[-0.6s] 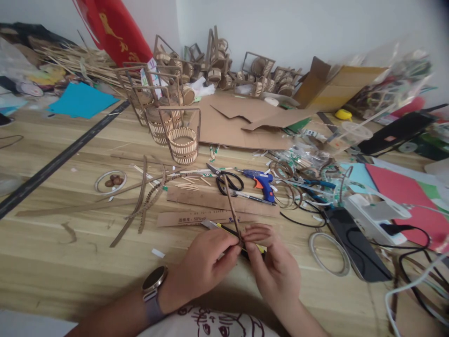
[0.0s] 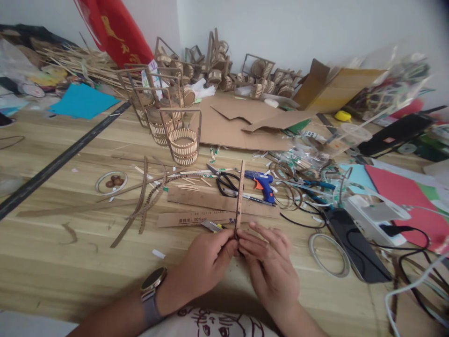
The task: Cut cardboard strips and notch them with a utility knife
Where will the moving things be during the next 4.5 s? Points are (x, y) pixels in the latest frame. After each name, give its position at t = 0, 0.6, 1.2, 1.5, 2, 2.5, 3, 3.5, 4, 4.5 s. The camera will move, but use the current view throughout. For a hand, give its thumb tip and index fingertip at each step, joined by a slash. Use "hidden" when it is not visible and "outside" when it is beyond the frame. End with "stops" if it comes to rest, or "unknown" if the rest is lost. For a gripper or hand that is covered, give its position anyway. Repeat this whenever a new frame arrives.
narrow cardboard strip: (239, 215) (239, 220) (242, 224) (240, 224) (241, 227) (240, 226) (242, 230) (240, 227) (242, 235) (241, 233)
thin curled brown paper layer: hidden (262, 249) (271, 255) (270, 253) (273, 255) (273, 256) (281, 255) (272, 233) (285, 262) (283, 254)
right hand: (248, 245)/(238, 246) (249, 245)/(242, 245) (251, 243)/(244, 247) (251, 244)/(244, 247) (250, 244)/(244, 244) (244, 244)/(241, 246) (252, 245)/(248, 247) (245, 243)/(243, 235) (250, 246)/(248, 248) (246, 245)/(245, 246)

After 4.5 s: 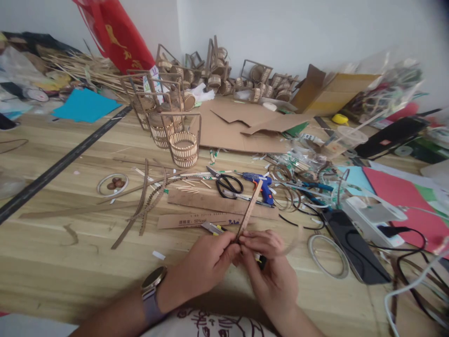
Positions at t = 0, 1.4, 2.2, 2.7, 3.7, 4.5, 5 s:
thin curled brown paper layer: (281, 254) (292, 257) (287, 248) (294, 260) (293, 256) (287, 250) (288, 249)
left hand: (240, 247)/(239, 256) (240, 248)/(240, 265) (240, 249)/(243, 265) (238, 245)/(238, 261) (241, 250)/(241, 264) (241, 250)/(240, 264) (236, 244)/(235, 261)
right hand: (245, 245)/(244, 247) (254, 246)/(249, 248) (255, 244)/(248, 245) (249, 244)/(243, 246) (254, 248)/(248, 250) (253, 250)/(247, 250) (245, 245)/(240, 246)

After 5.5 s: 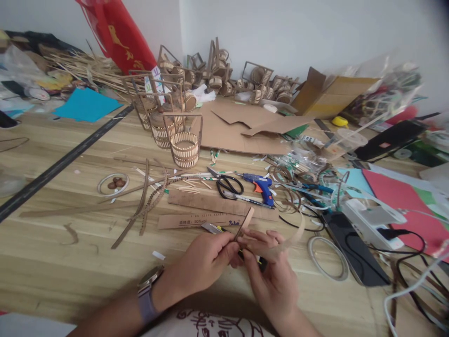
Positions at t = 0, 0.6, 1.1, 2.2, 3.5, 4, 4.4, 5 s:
thin curled brown paper layer: (284, 246) (292, 252) (291, 248) (276, 243) (275, 246) (287, 251) (289, 241) (294, 254)
left hand: (239, 243)/(238, 262) (242, 247)/(239, 263) (237, 244)/(236, 261) (227, 245)/(228, 263) (238, 238)/(234, 256) (237, 244)/(235, 262) (235, 241)/(232, 258) (240, 243)/(234, 257)

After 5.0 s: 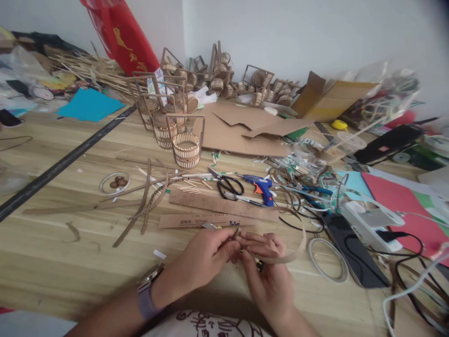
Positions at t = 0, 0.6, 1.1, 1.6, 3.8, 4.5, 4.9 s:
narrow cardboard strip: (235, 235) (237, 238) (233, 235) (246, 254) hidden (141, 220) (144, 218)
thin curled brown paper layer: (295, 255) (293, 250) (280, 252) (277, 231) outside hidden hidden
left hand: (241, 242)/(234, 257) (239, 243)/(237, 261) (238, 238)/(235, 257) (244, 251)/(242, 274) unknown
right hand: (246, 248)/(242, 249) (252, 244)/(245, 242) (243, 244)/(239, 242) (264, 229)/(261, 232) outside (342, 245)/(354, 254) (347, 242)/(358, 248)

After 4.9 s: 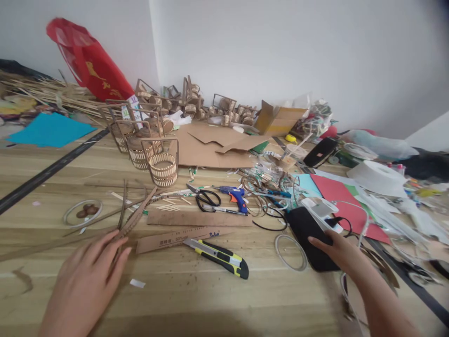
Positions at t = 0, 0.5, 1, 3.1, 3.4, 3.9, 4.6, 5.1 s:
black smartphone: (314, 240) (364, 225) (339, 223) (309, 233) stops
printed tapered cardboard piece: (179, 239) (179, 239) (179, 239) (179, 239) (179, 239) (179, 239) (193, 238) (198, 237)
left hand: (125, 253)/(126, 242) (145, 259)/(147, 246) (152, 265)/(154, 251) (179, 273)/(184, 267) (182, 274)/(186, 270) (184, 262)/(192, 257) (159, 245)/(181, 239) (166, 246)/(187, 242)
right hand: (308, 233)/(317, 237) (377, 224)/(357, 215) (363, 222)/(324, 206) (311, 225)/(310, 232) (282, 255)/(286, 261) (247, 237)/(248, 237) (222, 272)/(219, 258) (228, 269)/(221, 260)

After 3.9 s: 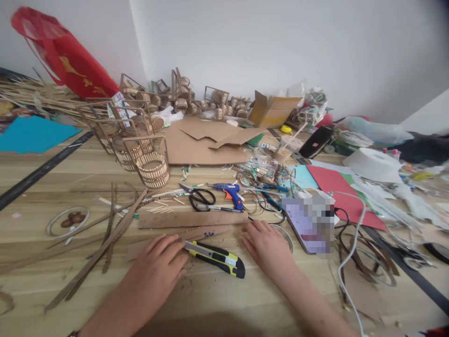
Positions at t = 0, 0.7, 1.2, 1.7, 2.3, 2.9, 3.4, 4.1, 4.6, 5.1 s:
yellow and black utility knife: (217, 257) (207, 256) (210, 264) (207, 261) (211, 265) stops
printed tapered cardboard piece: (184, 238) (187, 238) (192, 238) (192, 235) (195, 231) (195, 232) (196, 237) (199, 243) stops
black and white pen: (225, 209) (225, 209) (225, 209) (225, 209) (225, 209) (225, 209) (225, 209) (224, 210) (247, 229) (232, 230)
left hand: (178, 266)/(187, 259) (152, 249)/(176, 241) (159, 250)/(183, 243) (165, 248)/(183, 242) (170, 245)/(185, 241) (161, 247)/(185, 236) (169, 239)/(183, 235) (180, 249)/(190, 243) stops
right hand: (243, 234)/(244, 234) (218, 272)/(215, 257) (224, 269)/(217, 260) (215, 272)/(213, 256) (221, 241)/(220, 244) (219, 272)/(217, 250) (223, 273)/(217, 259) (229, 218)/(229, 217) (241, 211)/(238, 213) (225, 222)/(225, 222)

